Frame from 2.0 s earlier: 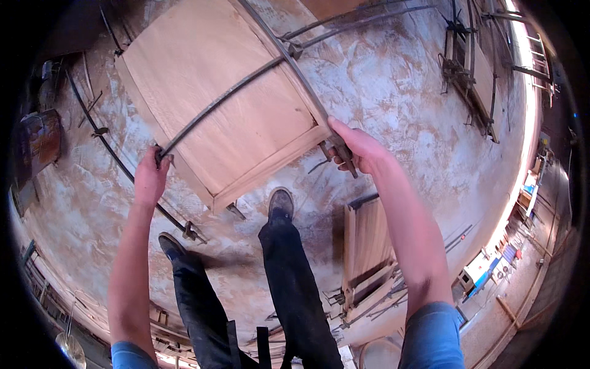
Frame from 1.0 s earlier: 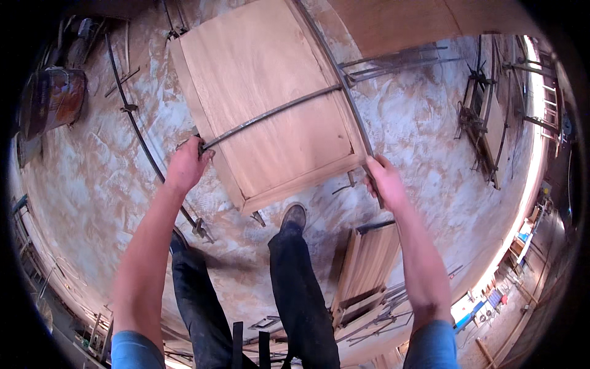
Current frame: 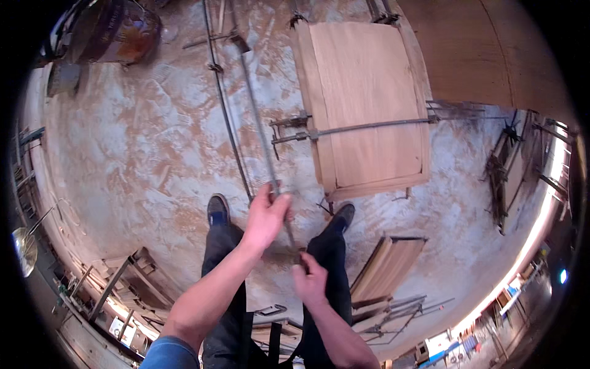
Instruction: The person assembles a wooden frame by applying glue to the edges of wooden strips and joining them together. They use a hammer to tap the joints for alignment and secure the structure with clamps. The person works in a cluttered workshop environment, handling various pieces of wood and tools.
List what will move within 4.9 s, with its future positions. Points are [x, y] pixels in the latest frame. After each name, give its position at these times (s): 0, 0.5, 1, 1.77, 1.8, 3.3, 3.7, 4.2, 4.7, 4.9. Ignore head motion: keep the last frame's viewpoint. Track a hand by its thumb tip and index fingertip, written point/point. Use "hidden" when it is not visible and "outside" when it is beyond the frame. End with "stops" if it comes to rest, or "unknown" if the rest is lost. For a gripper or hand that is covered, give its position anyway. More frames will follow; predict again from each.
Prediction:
long steel bar clamp: [258, 125] [228, 123] [242, 115] [242, 115] [242, 115] hidden hidden hidden hidden hidden
steel bar clamp with T-handle: [371, 125] [371, 125] [372, 125] [390, 183] [394, 186] [109, 341] [106, 348] [103, 335] [107, 328] [107, 325]
left hand: [285, 195]/[280, 187] [249, 183]/[250, 185] [274, 145]/[276, 135] [312, 190]/[311, 185] [308, 198]/[307, 193] [93, 352]/[93, 349] [98, 346]/[99, 344] [103, 336]/[103, 334] [105, 330]/[106, 329] [106, 330]/[109, 332]
right hand: [296, 264]/[298, 252] [330, 218]/[336, 209] [388, 132]/[377, 135] [455, 156]/[442, 167] [458, 165]/[445, 177] [102, 341]/[84, 326] [83, 324]/[77, 311] [83, 314]/[80, 302] stops

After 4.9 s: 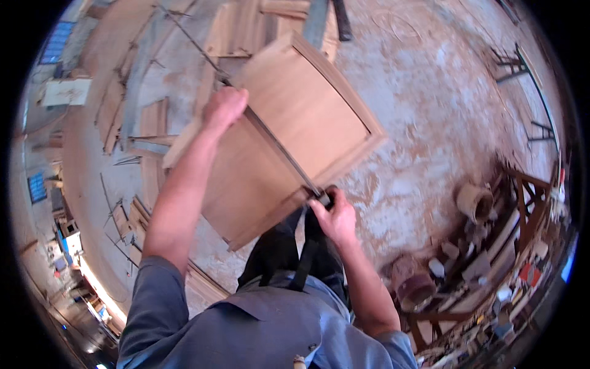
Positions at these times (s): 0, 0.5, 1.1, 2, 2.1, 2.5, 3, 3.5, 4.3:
steel bar clamp with T-handle: [251, 114] [265, 126] [264, 127] [265, 129] [264, 129] [264, 129] [264, 129] [259, 126] [265, 114]
left hand: [242, 93]/[237, 111] [283, 134]/[274, 154] [282, 134]/[275, 151] [279, 135]/[275, 157] [279, 136]/[275, 157] [281, 137]/[276, 154] [282, 138]/[276, 158] [283, 140]/[277, 161] [297, 139]/[292, 153]
right hand: [310, 202]/[329, 193] [315, 208]/[334, 191] [347, 222]/[337, 215] [357, 216]/[361, 208] [351, 228]/[364, 208] [342, 224]/[348, 217] [340, 226]/[343, 215] [343, 226]/[340, 220] [364, 217]/[354, 219]

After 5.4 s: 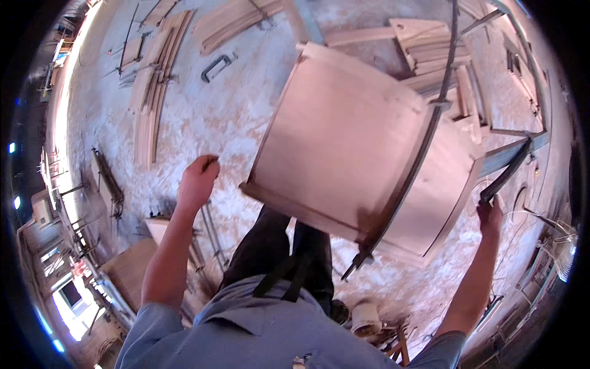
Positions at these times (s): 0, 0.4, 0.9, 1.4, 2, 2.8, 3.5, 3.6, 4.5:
black-handled claw hammer: [510, 169] [514, 171] [511, 236] [251, 79] [239, 82] [232, 72] [247, 75] [246, 75] [238, 88]
left hand: [215, 163]/[215, 159] [210, 167]/[211, 161] [392, 221]/[400, 188] [280, 120]/[277, 114] [259, 93]/[255, 100] [253, 84]/[249, 92] [266, 95]/[260, 102] [265, 92]/[260, 99] [257, 103]/[252, 110]
right hand: [496, 195]/[486, 197] [500, 177]/[495, 187] [493, 228]/[481, 226] [315, 182]/[333, 163] [362, 90]/[386, 74] [363, 90]/[386, 75] [366, 89]/[388, 76] [366, 89]/[389, 77] [370, 86]/[392, 77]

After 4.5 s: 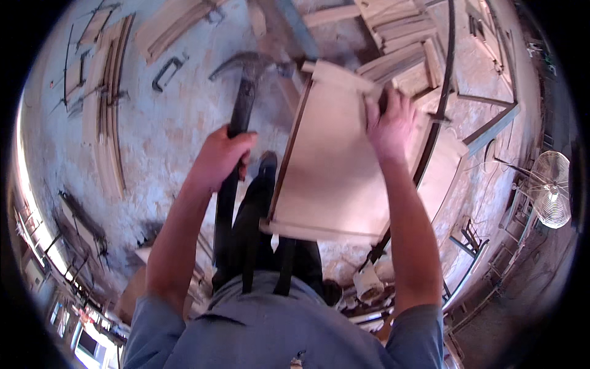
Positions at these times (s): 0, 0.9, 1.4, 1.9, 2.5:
black-handled claw hammer: [236, 134] [255, 237] [423, 284] [409, 274] [413, 273]
left hand: [253, 137]/[246, 144] [270, 256]/[268, 248] [318, 221]/[328, 202] [301, 205]/[317, 189] [297, 204]/[313, 190]
right hand: [367, 99]/[388, 86] [274, 285]/[279, 252] [419, 285]/[417, 280] [422, 265]/[413, 266] [422, 261]/[413, 264]

